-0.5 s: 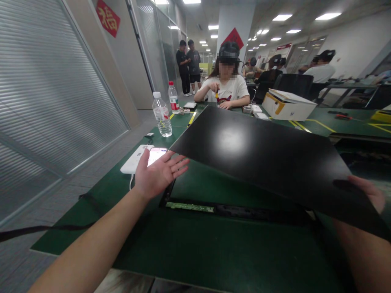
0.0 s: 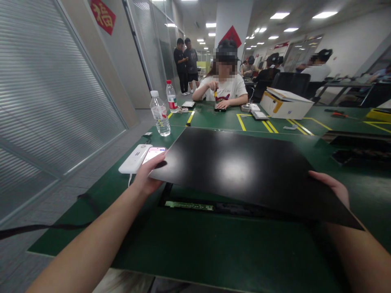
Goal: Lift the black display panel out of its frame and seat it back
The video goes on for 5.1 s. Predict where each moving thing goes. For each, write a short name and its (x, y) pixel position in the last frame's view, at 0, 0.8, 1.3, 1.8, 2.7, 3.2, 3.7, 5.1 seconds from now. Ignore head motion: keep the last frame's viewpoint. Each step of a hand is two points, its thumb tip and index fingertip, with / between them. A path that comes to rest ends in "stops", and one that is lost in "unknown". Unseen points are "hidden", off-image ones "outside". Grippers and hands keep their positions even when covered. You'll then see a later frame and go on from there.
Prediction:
black display panel: (241, 166) (220, 166) (224, 167) (225, 167) (227, 168) (227, 168) (228, 168) (230, 173)
left hand: (167, 156)/(172, 152) (163, 157)/(169, 149) (175, 162)/(182, 151) (177, 163)/(183, 153) (180, 164)/(185, 154) (181, 165)/(185, 155) (181, 166)/(180, 153) (183, 172)/(183, 163)

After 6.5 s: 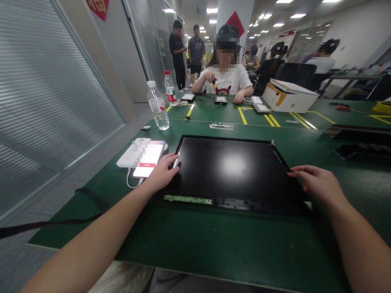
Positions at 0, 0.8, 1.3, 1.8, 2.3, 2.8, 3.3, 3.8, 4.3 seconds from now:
left hand: (178, 167)/(180, 158) (178, 192)/(190, 172) (178, 191)/(192, 176) (181, 189)/(190, 172) (182, 175)/(184, 168) (182, 177)/(184, 168) (178, 192)/(186, 170) (177, 191)/(189, 175) (177, 170)/(178, 163)

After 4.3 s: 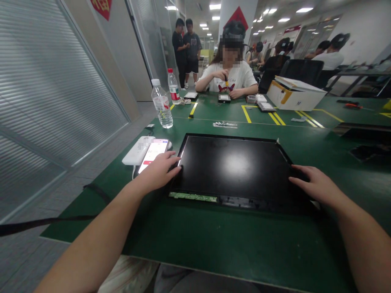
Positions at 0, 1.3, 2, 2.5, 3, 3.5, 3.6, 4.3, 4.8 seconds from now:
left hand: (181, 168)/(182, 162) (175, 170)/(182, 166) (182, 188)/(185, 166) (182, 188)/(186, 166) (178, 166)/(178, 161) (174, 165)/(179, 161) (175, 164)/(181, 159) (181, 156)/(178, 149) (180, 154)/(176, 149)
right hand: (290, 175)/(289, 168) (300, 176)/(289, 172) stops

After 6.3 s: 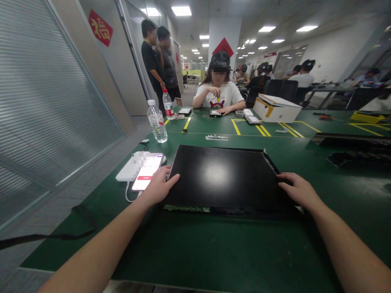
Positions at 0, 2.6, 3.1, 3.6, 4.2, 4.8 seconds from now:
black display panel: (224, 176) hidden (319, 162) (317, 163) (313, 163) (308, 163)
left hand: (178, 174)/(176, 175) (190, 216)/(200, 185) (193, 221)/(202, 188) stops

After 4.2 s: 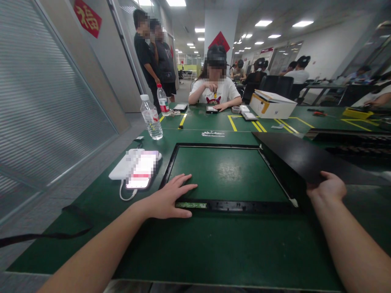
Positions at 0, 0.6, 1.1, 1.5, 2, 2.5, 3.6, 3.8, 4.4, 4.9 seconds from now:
black display panel: (307, 158) (302, 158) (299, 157) (295, 153) (295, 152) (296, 153) (264, 143) (257, 147) (234, 159) (218, 162)
right hand: (316, 174)/(325, 173) (310, 175)/(319, 172) (317, 172)/(320, 168) (313, 169)/(315, 162) (311, 169)/(312, 162) (309, 169)/(313, 163) (316, 161)/(323, 156) (319, 160)/(318, 155) unknown

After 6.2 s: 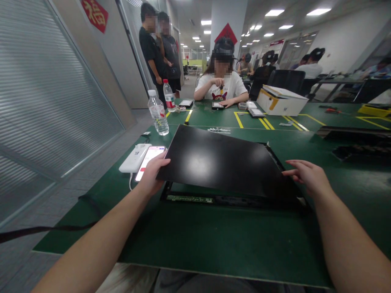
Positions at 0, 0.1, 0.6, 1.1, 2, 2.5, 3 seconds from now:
left hand: (173, 160)/(180, 151) (174, 161)/(181, 152) (179, 162)/(185, 152) (180, 163)/(185, 153) (181, 164)/(187, 156) (181, 165)/(187, 157) (181, 165)/(183, 154)

